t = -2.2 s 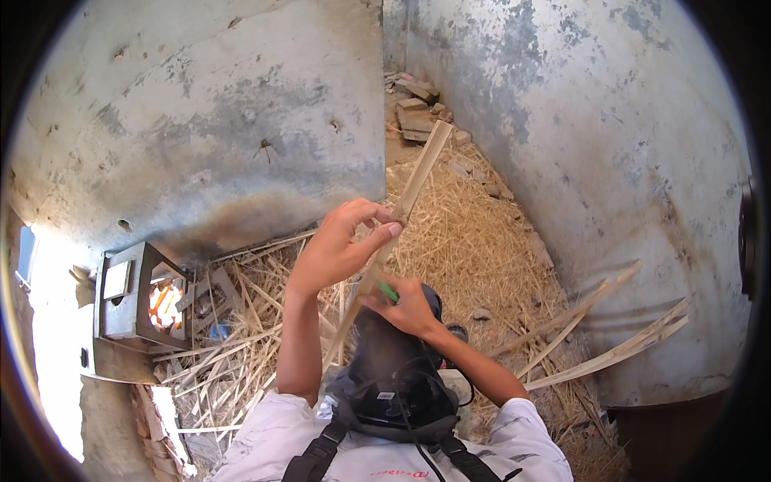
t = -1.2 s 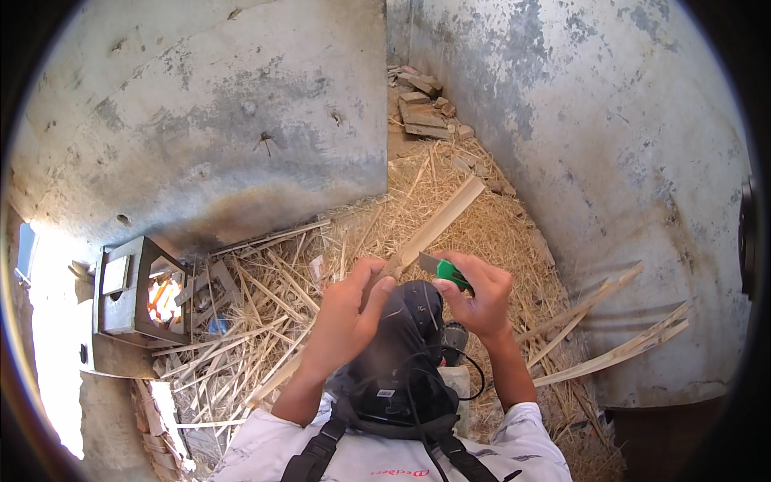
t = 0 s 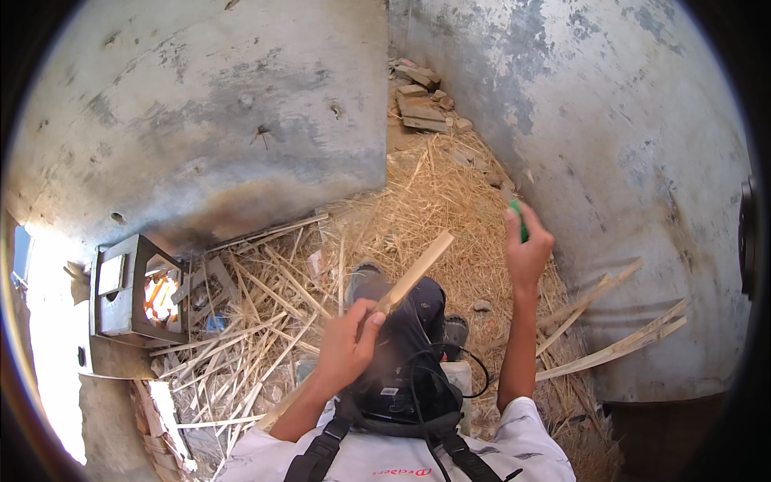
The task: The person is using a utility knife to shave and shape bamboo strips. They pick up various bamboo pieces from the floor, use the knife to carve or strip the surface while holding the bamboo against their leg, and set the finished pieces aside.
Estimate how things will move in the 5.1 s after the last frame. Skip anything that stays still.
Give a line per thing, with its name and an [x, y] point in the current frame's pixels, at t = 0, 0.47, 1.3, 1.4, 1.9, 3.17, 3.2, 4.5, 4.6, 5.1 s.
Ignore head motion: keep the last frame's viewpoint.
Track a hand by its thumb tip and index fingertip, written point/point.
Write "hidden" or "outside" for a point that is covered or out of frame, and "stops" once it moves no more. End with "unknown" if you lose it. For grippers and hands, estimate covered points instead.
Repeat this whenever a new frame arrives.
green utility knife: [518, 217] [459, 284] [431, 293] [447, 279] [458, 287] [535, 225] [545, 227] [497, 259] [458, 287] [427, 297]
flat bamboo strip: [361, 327] [373, 325] [379, 323] [377, 324] [370, 325] [361, 342] [359, 343] [355, 336] [356, 331] [372, 329]
left hand: [379, 313]/[379, 312] [398, 313]/[397, 313] [395, 308]/[392, 323] [392, 312]/[388, 328] [380, 301]/[383, 332] [382, 325]/[370, 333] [378, 326]/[367, 334] [378, 323]/[365, 331] [380, 317]/[366, 327] [396, 319]/[381, 325]
right hand: [514, 213]/[516, 208] [449, 285]/[455, 273] [423, 300]/[434, 286] [443, 278]/[451, 265] [450, 287]/[455, 277] [519, 220]/[520, 226] [527, 218]/[525, 224] [488, 257]/[489, 254] [451, 287]/[457, 276] [417, 305]/[431, 291]

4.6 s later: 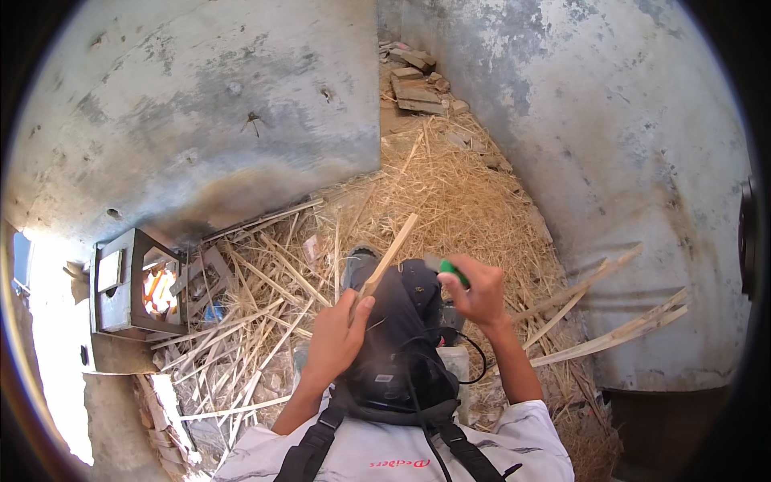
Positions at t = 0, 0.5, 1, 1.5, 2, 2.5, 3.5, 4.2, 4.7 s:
green utility knife: [451, 270] [419, 280] [430, 267] [450, 274] [420, 282] [552, 216] [443, 260] [502, 257] [502, 264]
flat bamboo strip: [347, 316] [363, 314] [362, 315] [351, 318] [362, 317] [351, 341] [357, 320] [399, 291] [282, 139]
left hand: [370, 302]/[358, 312] [387, 303]/[372, 310] [382, 304]/[368, 313] [376, 306]/[359, 312] [391, 308]/[368, 309] [379, 327]/[360, 332] [370, 310]/[367, 323] [433, 289]/[415, 275] [294, 104]/[290, 118]
right hand: [443, 270]/[450, 259] [408, 289]/[423, 274] [435, 260]/[445, 250] [439, 277]/[448, 266] [410, 292]/[424, 276] [532, 205]/[531, 208] [445, 251]/[456, 244] [478, 251]/[467, 231] [482, 257]/[478, 251]

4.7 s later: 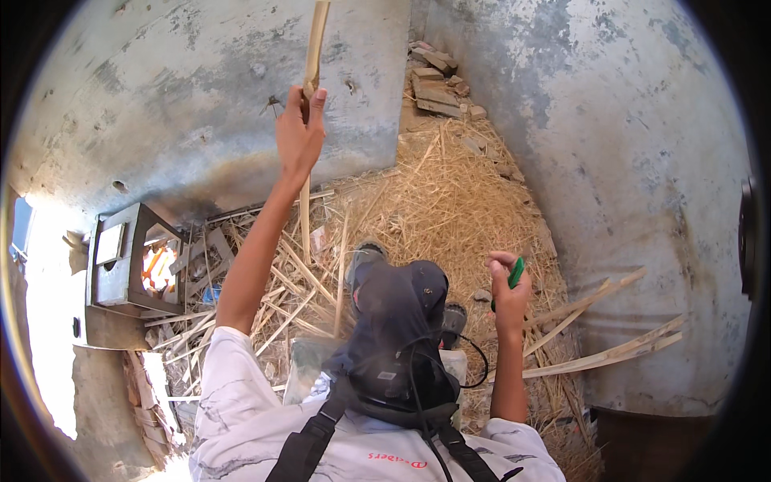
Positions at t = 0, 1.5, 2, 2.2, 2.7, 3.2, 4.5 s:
green utility knife: [514, 275] [471, 333] [474, 337] [472, 337] [469, 350] [464, 350] [516, 277]
flat bamboo strip: [308, 127] [355, 123] stops
left hand: [326, 92]/[319, 106] [349, 102]/[340, 104] [319, 305]/[293, 293] [309, 318]/[284, 319] [309, 293]/[294, 303] [306, 290]/[298, 294] [283, 230]/[290, 207]
right hand: [495, 266]/[492, 260] [460, 329]/[460, 326] [463, 336]/[463, 331] [461, 335]/[463, 332] [459, 346]/[461, 343] [456, 351]/[456, 345] [499, 269]/[505, 254]

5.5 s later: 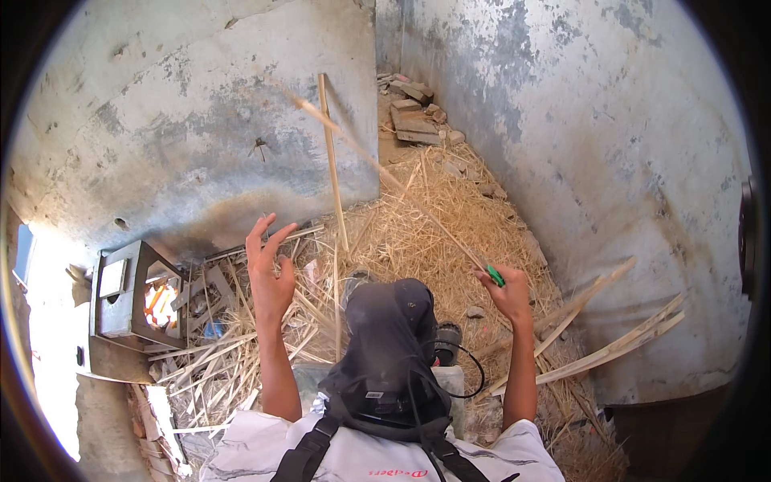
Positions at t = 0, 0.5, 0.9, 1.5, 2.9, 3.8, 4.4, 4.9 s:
green utility knife: [494, 275] [475, 286] [499, 278] [516, 273] [488, 278] [433, 295] [433, 287] [538, 239]
flat bamboo strip: [395, 183] [374, 160] [222, 183] [357, 275] [376, 312] [373, 314] [367, 318] [358, 338]
left hand: [289, 253]/[292, 225] [362, 222]/[362, 201] [198, 163]/[215, 140] [325, 303]/[331, 311] [401, 304]/[405, 308] [388, 304]/[390, 321] [382, 308]/[380, 326] [376, 329]/[374, 348]
right hand: [479, 276]/[482, 273] [454, 291]/[444, 294] [480, 274]/[477, 267] [502, 260]/[497, 242] [445, 274]/[453, 254] [423, 303]/[436, 287] [423, 297]/[437, 281] [533, 242]/[531, 247]

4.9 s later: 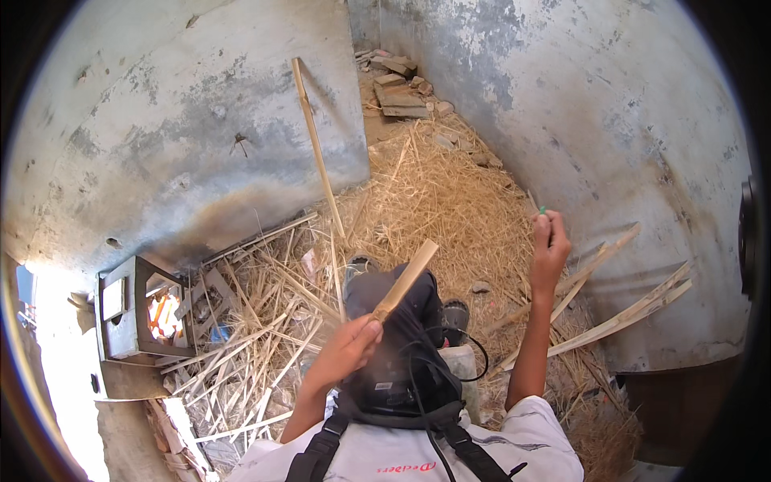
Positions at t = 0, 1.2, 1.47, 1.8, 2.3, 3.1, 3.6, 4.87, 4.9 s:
green utility knife: [542, 213] [422, 292] [421, 289] [525, 220] [421, 291] [535, 211] [429, 292] stops
flat bamboo strip: [361, 335] [378, 326] [374, 325] [360, 336] [373, 322] [373, 349] [373, 324] stops
left hand: [379, 325]/[379, 344] [383, 307]/[392, 332] [379, 306]/[384, 333] [367, 315]/[372, 344] [381, 304]/[385, 325] [387, 331]/[379, 339] [394, 312]/[380, 316] stops
right hand: [537, 217]/[535, 222] [411, 302]/[430, 286] [419, 289]/[435, 275] [518, 222]/[514, 223] [411, 301]/[423, 282] [518, 209]/[520, 210] [419, 302]/[431, 285] stops

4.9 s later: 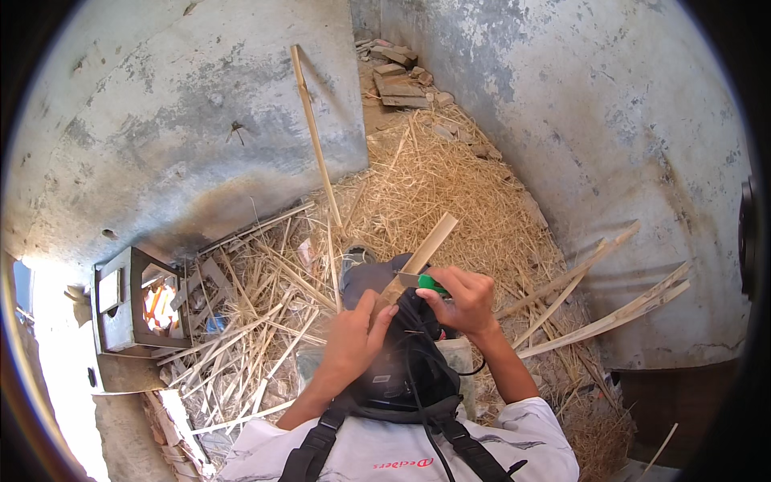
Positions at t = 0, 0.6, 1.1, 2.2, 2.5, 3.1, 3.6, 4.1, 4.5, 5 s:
green utility knife: [428, 283] [540, 217] [420, 285] [419, 284] [427, 278] [441, 275] [450, 258] [437, 274] [431, 272] [451, 249]
flat bamboo strip: [370, 317] [359, 337] [370, 318] [370, 317] [374, 312] [370, 313] [372, 314] [360, 313] stops
left hand: [393, 309]/[377, 312] [378, 324]/[366, 333] [385, 302]/[381, 317] [381, 296]/[380, 326] [385, 298]/[384, 316] [388, 301]/[375, 310] [393, 304]/[377, 310] [383, 302]/[368, 307] [391, 303]/[372, 310] [385, 304]/[368, 313]
right hand: [416, 290]/[431, 277] [515, 217]/[517, 217] [411, 293]/[424, 278] [413, 292]/[426, 277] [423, 280]/[435, 268] [435, 278]/[446, 266] [443, 257]/[454, 250] [431, 278]/[442, 266] [423, 280]/[435, 268] [442, 253]/[453, 242]

